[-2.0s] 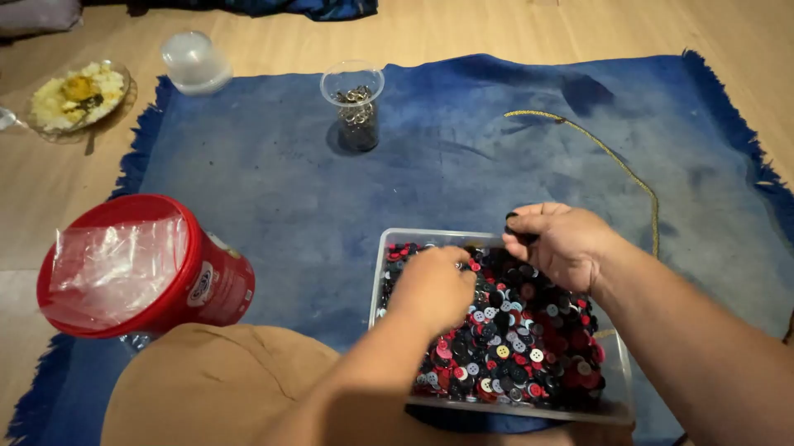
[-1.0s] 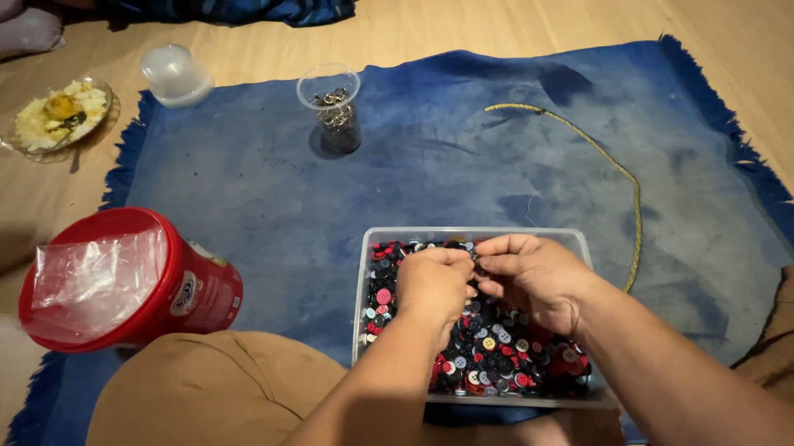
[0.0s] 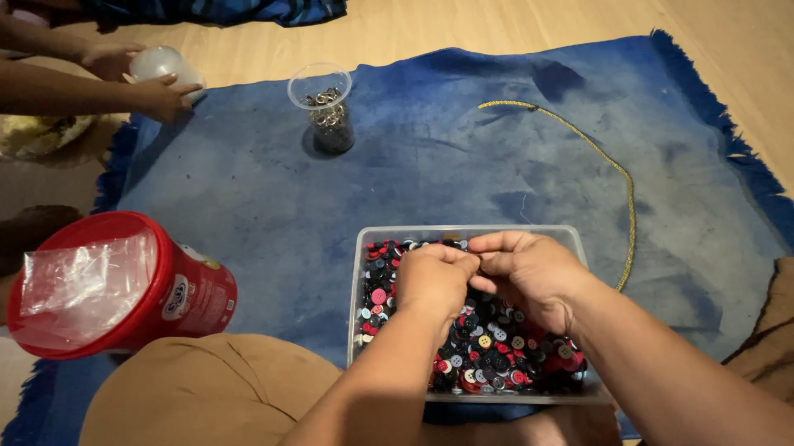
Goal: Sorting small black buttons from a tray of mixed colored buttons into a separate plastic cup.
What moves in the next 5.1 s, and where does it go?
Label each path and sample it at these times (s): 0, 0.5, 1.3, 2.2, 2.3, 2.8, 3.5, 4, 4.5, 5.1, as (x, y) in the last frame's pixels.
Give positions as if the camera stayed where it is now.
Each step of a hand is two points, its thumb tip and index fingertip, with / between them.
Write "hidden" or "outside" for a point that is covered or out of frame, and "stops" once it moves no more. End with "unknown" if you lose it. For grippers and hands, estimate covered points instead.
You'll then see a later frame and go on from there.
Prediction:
small black button: hidden hidden hidden hidden hidden hidden hidden (463, 263) (467, 259) (417, 208)
bunch of small black buttons: hidden hidden hidden hidden hidden hidden hidden hidden (481, 271) (475, 251)
left hand: (475, 264)/(475, 266) (458, 274)/(461, 271) (455, 262)/(450, 263) (428, 249)/(436, 256) (394, 238)/(400, 246) (400, 271)/(411, 271) (466, 283)/(466, 268) (455, 274)/(459, 276) (462, 275)/(463, 275) (419, 220)/(412, 223)
right hand: (484, 269)/(472, 247) (477, 279)/(462, 256) (460, 267)/(456, 253) (452, 254)/(449, 244) (434, 244)/(431, 235) (406, 265)/(406, 262) (463, 262)/(463, 260) (467, 268)/(461, 259) (478, 276)/(463, 254) (485, 256)/(476, 233)

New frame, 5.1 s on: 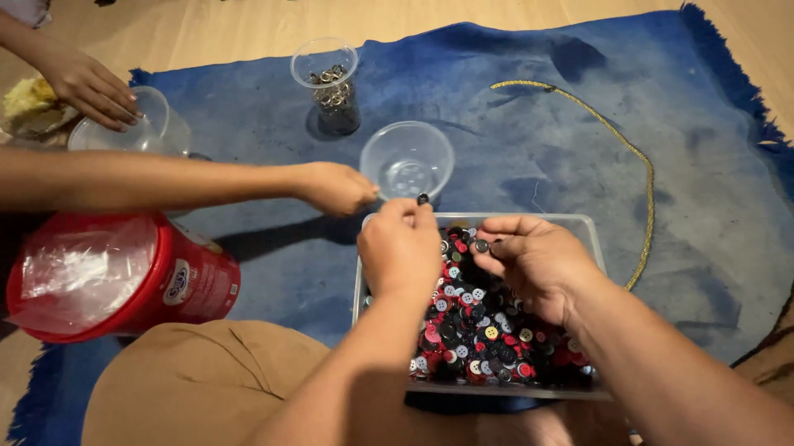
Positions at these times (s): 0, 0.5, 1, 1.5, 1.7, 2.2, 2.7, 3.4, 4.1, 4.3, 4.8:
clear plastic cup: (407, 161) (507, 180) (499, 182) (527, 179) stops
small black button: (423, 198) (446, 203) (448, 212) (471, 200) (482, 193) hidden hidden hidden hidden hidden hidden
bunch of small black buttons: (484, 247) (522, 196) (528, 187) (534, 178) (510, 191) stops
small black button: hidden hidden hidden hidden hidden hidden hidden hidden (528, 277) (513, 289) (555, 196)
left hand: (425, 212)/(419, 214) (450, 215)/(445, 217) (453, 225)/(451, 229) (473, 212)/(469, 213) (485, 208)/(478, 206) (497, 201)/(497, 185) (486, 261)/(490, 254) (448, 361)/(446, 342) (448, 339)/(449, 332) (458, 333)/(459, 319) (447, 335)/(450, 323)
right hand: (494, 249)/(485, 225) (522, 172)/(519, 163) (513, 198)/(522, 195) (550, 155)/(539, 154) (568, 140)/(550, 146) (558, 203)/(545, 199) (477, 350)/(467, 339) (503, 352)/(484, 333) (539, 279)/(537, 282) (528, 290)/(530, 299) (561, 177)/(556, 189)

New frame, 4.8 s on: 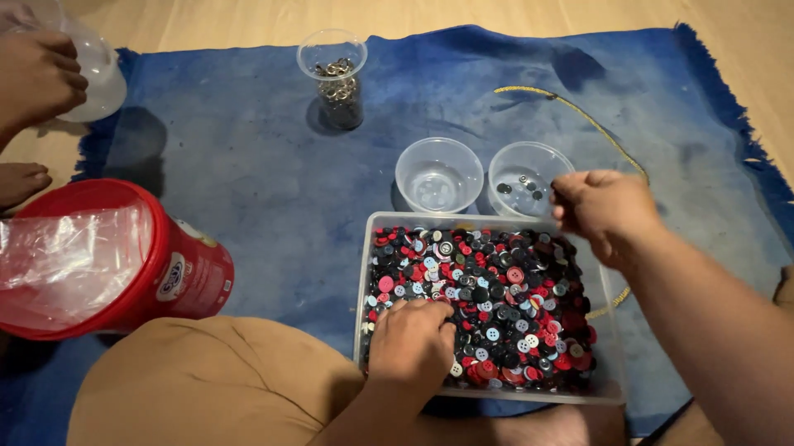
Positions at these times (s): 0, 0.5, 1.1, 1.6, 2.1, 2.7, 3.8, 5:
left hand: (446, 327)/(448, 315) (445, 333)/(450, 319) (453, 333)/(451, 335) (454, 326)/(455, 321) (450, 327)/(454, 322) (439, 327)/(449, 326) (445, 322)/(447, 310) (447, 344)/(459, 335)
right hand: (563, 177)/(557, 189) (548, 207)/(546, 202) (485, 341)/(486, 341) (517, 296)/(516, 294) (561, 184)/(556, 191) (540, 198)/(539, 194) (531, 211)/(524, 212) (532, 334)/(529, 319)

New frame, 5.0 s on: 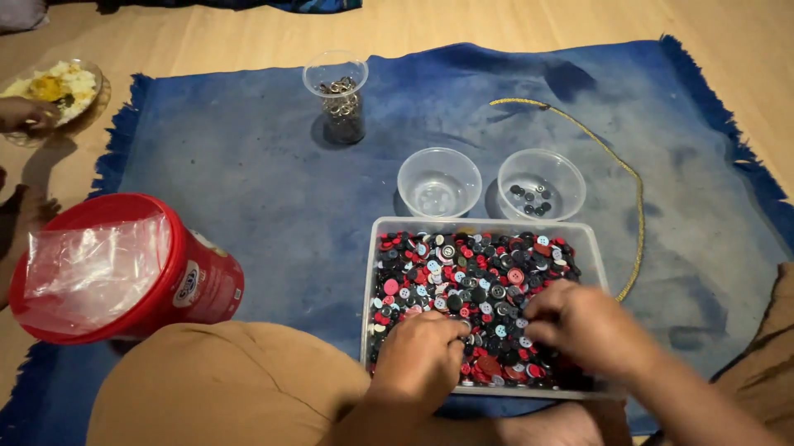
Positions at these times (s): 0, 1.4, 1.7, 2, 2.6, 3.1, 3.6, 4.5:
small black button: hidden hidden hidden hidden hidden (546, 230) (546, 190) hidden
left hand: (453, 343)/(464, 335) (443, 304)/(446, 310) (453, 306)/(456, 308) (466, 303)/(466, 309) (468, 274)/(473, 253) (508, 241)/(507, 215) (474, 236)/(479, 223) (519, 290)/(522, 290)
right hand: (536, 334)/(533, 319) (505, 307)/(506, 310) (538, 247)/(538, 254) (562, 194)/(558, 195) (561, 259)/(548, 253) (559, 234)/(550, 224) (559, 192)/(551, 192) (559, 224)/(550, 216)

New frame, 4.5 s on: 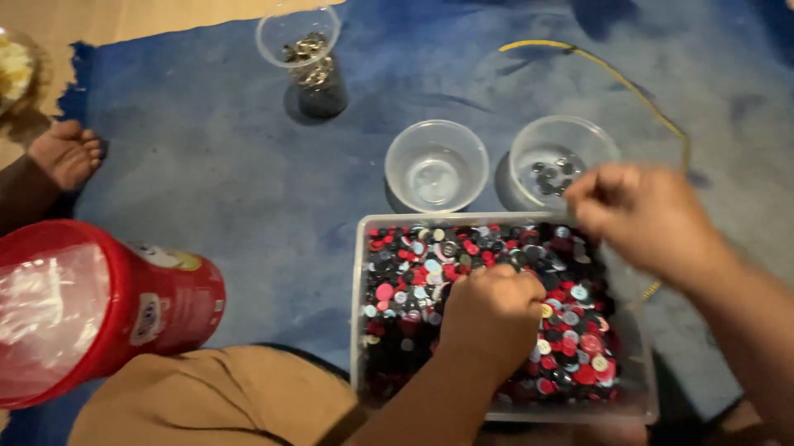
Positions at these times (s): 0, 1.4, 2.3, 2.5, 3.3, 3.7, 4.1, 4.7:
left hand: (533, 300)/(537, 298) (458, 365)/(464, 349) (470, 353)/(465, 359) (476, 358)/(462, 357) (465, 363)/(467, 352) (476, 355)/(477, 359) (484, 333)/(484, 345) (452, 344)/(450, 346)
right hand: (583, 215)/(573, 206) (519, 366)/(507, 351) (595, 209)/(590, 200) (572, 267)/(558, 263) (535, 349)/(527, 349) (589, 213)/(587, 203) (506, 339)/(494, 327) (590, 206)/(581, 195)

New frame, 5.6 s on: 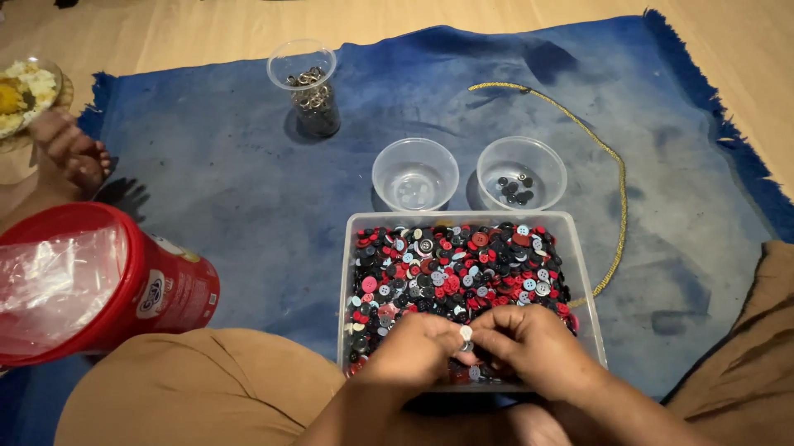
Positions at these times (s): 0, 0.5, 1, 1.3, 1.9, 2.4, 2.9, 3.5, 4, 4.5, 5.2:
small black button: hidden hidden hidden hidden hidden hidden hidden (518, 252) (555, 234) (516, 265) hidden
left hand: (455, 337)/(470, 344) (453, 328)/(463, 345) (450, 321)/(453, 307) (464, 300)/(469, 290) (473, 305)/(462, 317) (490, 278)/(494, 272) (492, 265)/(488, 277) (507, 258)/(505, 247) (541, 232)/(534, 218) (503, 254)/(508, 246) (518, 243)/(520, 231)
right hand: (479, 339)/(470, 349) (472, 343)/(463, 338) (532, 209)/(538, 222) (532, 204)/(527, 202) (480, 326)/(480, 313) (518, 289)/(514, 286) (555, 184)/(553, 172) (530, 253)/(523, 258) (568, 238)/(567, 240) (524, 267)/(521, 272) (543, 214)/(539, 218)

